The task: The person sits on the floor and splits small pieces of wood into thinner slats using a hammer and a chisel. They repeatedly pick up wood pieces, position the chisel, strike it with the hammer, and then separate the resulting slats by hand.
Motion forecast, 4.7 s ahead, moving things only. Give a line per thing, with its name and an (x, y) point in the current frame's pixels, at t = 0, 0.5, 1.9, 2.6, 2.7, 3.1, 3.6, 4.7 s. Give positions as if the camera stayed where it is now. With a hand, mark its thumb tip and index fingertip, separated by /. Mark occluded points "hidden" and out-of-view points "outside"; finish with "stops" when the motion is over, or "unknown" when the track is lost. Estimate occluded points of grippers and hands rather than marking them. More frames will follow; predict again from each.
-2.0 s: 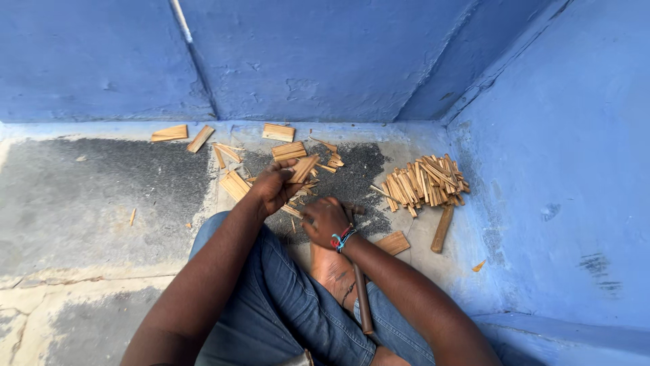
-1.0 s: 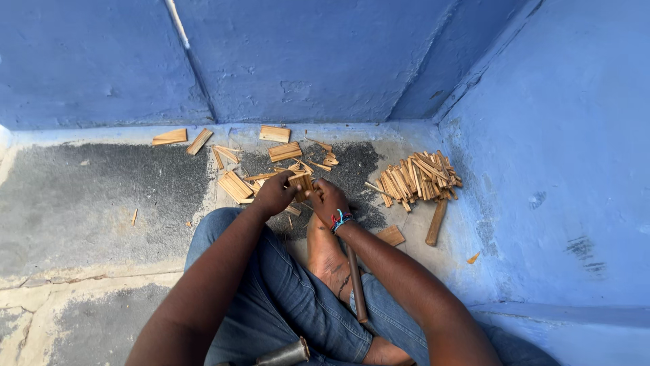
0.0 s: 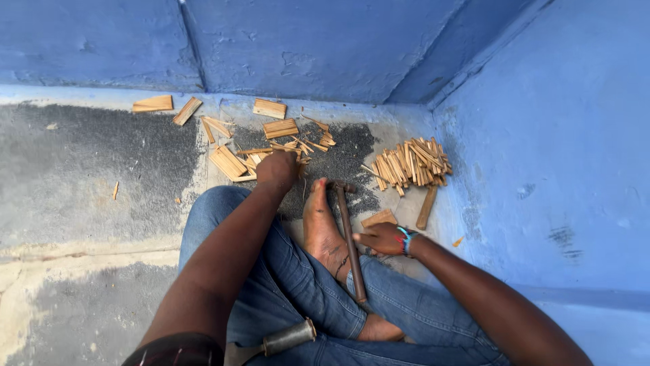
claw hammer: (348, 236) (353, 236) (392, 161) (429, 178) (410, 174) (400, 170) (401, 169) (394, 147)
wide chisel with metal-sleeved handle: (269, 345) (269, 345) (296, 327) (315, 135) (317, 134) (314, 138) (315, 143) (311, 145)
left hand: (300, 168)/(292, 166) (302, 183)/(301, 180) (293, 341)/(296, 312) (332, 137)/(321, 136) (333, 140)/(323, 136) (329, 141)/(320, 140) (331, 144)/(320, 143) (328, 147)/(316, 148)
right hand: (354, 242)/(363, 248) (347, 252)/(360, 246) (396, 186)/(392, 184) (425, 246)/(425, 247) (414, 249)/(416, 254) (417, 234)/(407, 241) (412, 233)/(410, 221) (401, 220)/(414, 195)

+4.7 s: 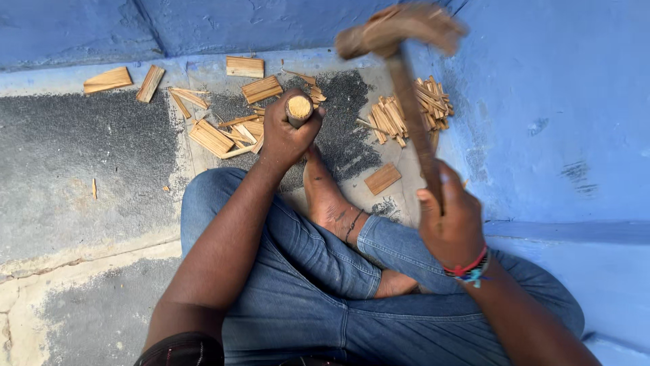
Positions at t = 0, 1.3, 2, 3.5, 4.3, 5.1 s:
claw hammer: (411, 112) (364, 130) (477, 101) (362, 121) (347, 144) (374, 118)
wide chisel with metal-sleeved handle: (298, 112) (283, 108) (283, 98) (284, 109) (292, 120) (291, 110)
left hand: (320, 113)/(305, 116) (306, 100)/(294, 108) (308, 97)/(296, 104) (309, 103)/(297, 110) (313, 112)/(311, 105) (315, 104)/(302, 110)
right hand: (417, 190)/(429, 160) (395, 203)/(399, 177) (444, 192)/(461, 161) (401, 201)/(408, 165) (397, 206)/(398, 169) (409, 199)/(418, 165)

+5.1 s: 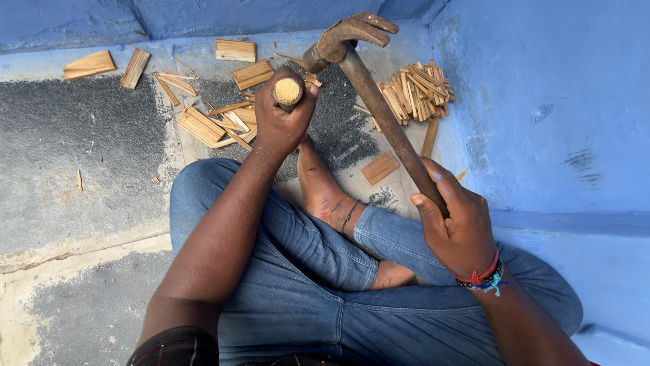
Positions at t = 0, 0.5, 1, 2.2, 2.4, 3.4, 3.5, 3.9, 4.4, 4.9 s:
claw hammer: (378, 107) (537, 93) (497, 101) (375, 164) (369, 164) hidden hidden hidden hidden hidden
wide chisel with metal-sleeved handle: (287, 96) (287, 81) (302, 99) (322, 283) (281, 305) stops
flat wood piece: (288, 148) (288, 148) (288, 148) (288, 148) (289, 147) (296, 146) (292, 144) (272, 135) (276, 138) (275, 122)
handful of thin wood slats: hidden hidden hidden hidden hidden hidden hidden (297, 131) (305, 133) (314, 144)
left hand: (313, 90)/(300, 97) (314, 83)/(302, 87) (329, 94)/(311, 101) (320, 302)/(312, 260) (297, 173)/(299, 155) (289, 124)/(283, 126) (289, 123)/(282, 128) (268, 109)/(264, 108) (275, 114)/(275, 115) (274, 118)/(269, 101)
right hand: (412, 193)/(423, 157) (472, 188)/(493, 158) (449, 183)/(465, 152) (395, 207)/(392, 180) (395, 208)/(390, 179) (293, 122)/(292, 118) (285, 127)/(284, 128) (304, 126)/(302, 121) (308, 125)/(300, 119) (315, 140)/(310, 129)

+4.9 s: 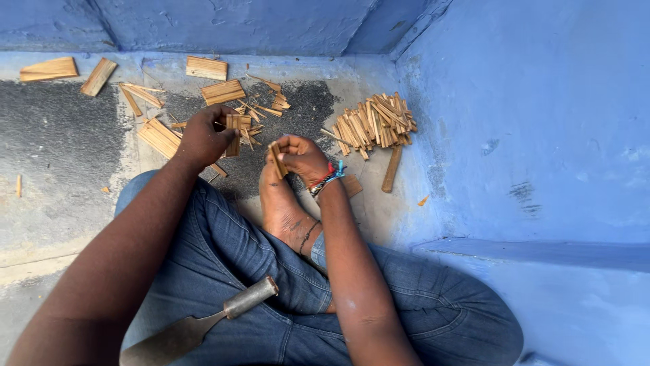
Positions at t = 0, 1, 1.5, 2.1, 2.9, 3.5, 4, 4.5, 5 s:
flat wood piece: (233, 135) (255, 147) (254, 144) hidden hidden hidden hidden hidden hidden
handful of thin wood slats: (276, 161) (280, 154) (282, 151) (289, 143) (276, 152) (277, 149) (268, 148) (276, 153) (273, 153)
left hand: (237, 132)/(234, 116) (258, 144)/(255, 136) (257, 138)/(256, 125) (229, 113)/(232, 114) (220, 133)/(225, 129) (237, 142)/(236, 134) (264, 137)/(255, 137) (176, 96)/(183, 98) (220, 142)/(221, 133)
right hand: (277, 156)/(273, 146) (262, 139)/(263, 134) (278, 123)/(274, 124) (297, 121)/(291, 123) (271, 135)/(266, 131) (273, 137)/(267, 131) (277, 126)/(264, 130) (280, 137)/(271, 136) (273, 138)/(265, 137)

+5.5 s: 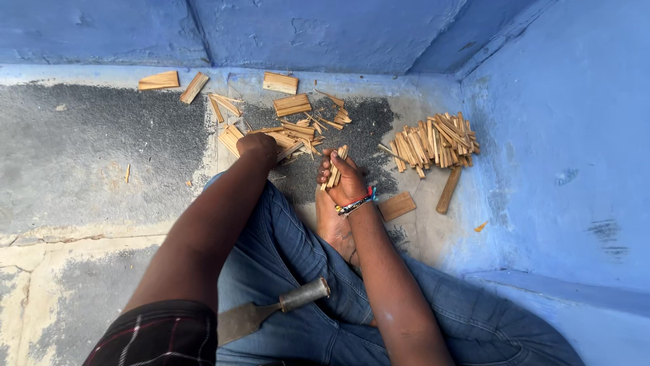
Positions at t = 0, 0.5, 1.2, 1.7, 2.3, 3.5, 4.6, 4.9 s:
handful of thin wood slats: (335, 168) (333, 167) (336, 169) (352, 159) (369, 148) (381, 152) (372, 153) (421, 126)
narrow wood strip: hidden hidden hidden hidden (358, 185) (375, 120) (307, 134) (307, 124)
left hand: (271, 157)/(267, 150) (283, 134)/(281, 127) (304, 134)/(307, 122) (307, 135)/(296, 127) (297, 141)/(284, 136) (296, 141)/(292, 117) (309, 134)/(309, 127) (316, 138)/(314, 102)

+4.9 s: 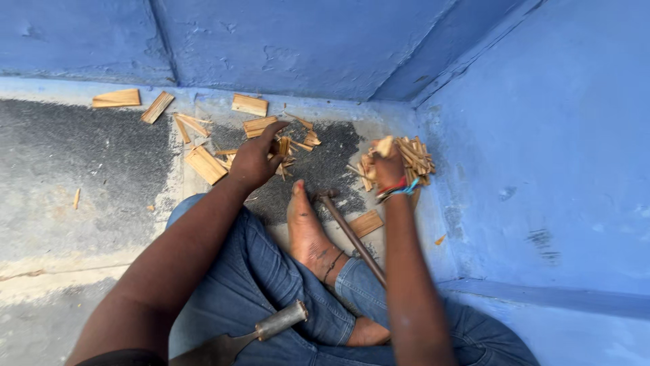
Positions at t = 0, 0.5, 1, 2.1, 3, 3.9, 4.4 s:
handful of thin wood slats: (384, 148) (429, 155) (420, 148) hidden hidden hidden hidden
narrow wood strip: (280, 146) (279, 146) hidden (158, 93) stops
flat wood piece: (205, 165) (205, 165) (205, 165) (205, 165) hidden (307, 173) (310, 173)
left hand: (286, 158)/(284, 123) (281, 149)/(277, 140) (277, 157)/(279, 150) (207, 139)/(182, 132) (213, 132)/(213, 126) (270, 148)/(270, 147) (294, 171)/(292, 164)
right hand: (373, 153)/(374, 143) (427, 163)/(434, 157) (422, 156)/(435, 146) (312, 196)/(316, 170) (304, 199)/(304, 175) (301, 178)/(298, 177) (301, 178)/(300, 171)

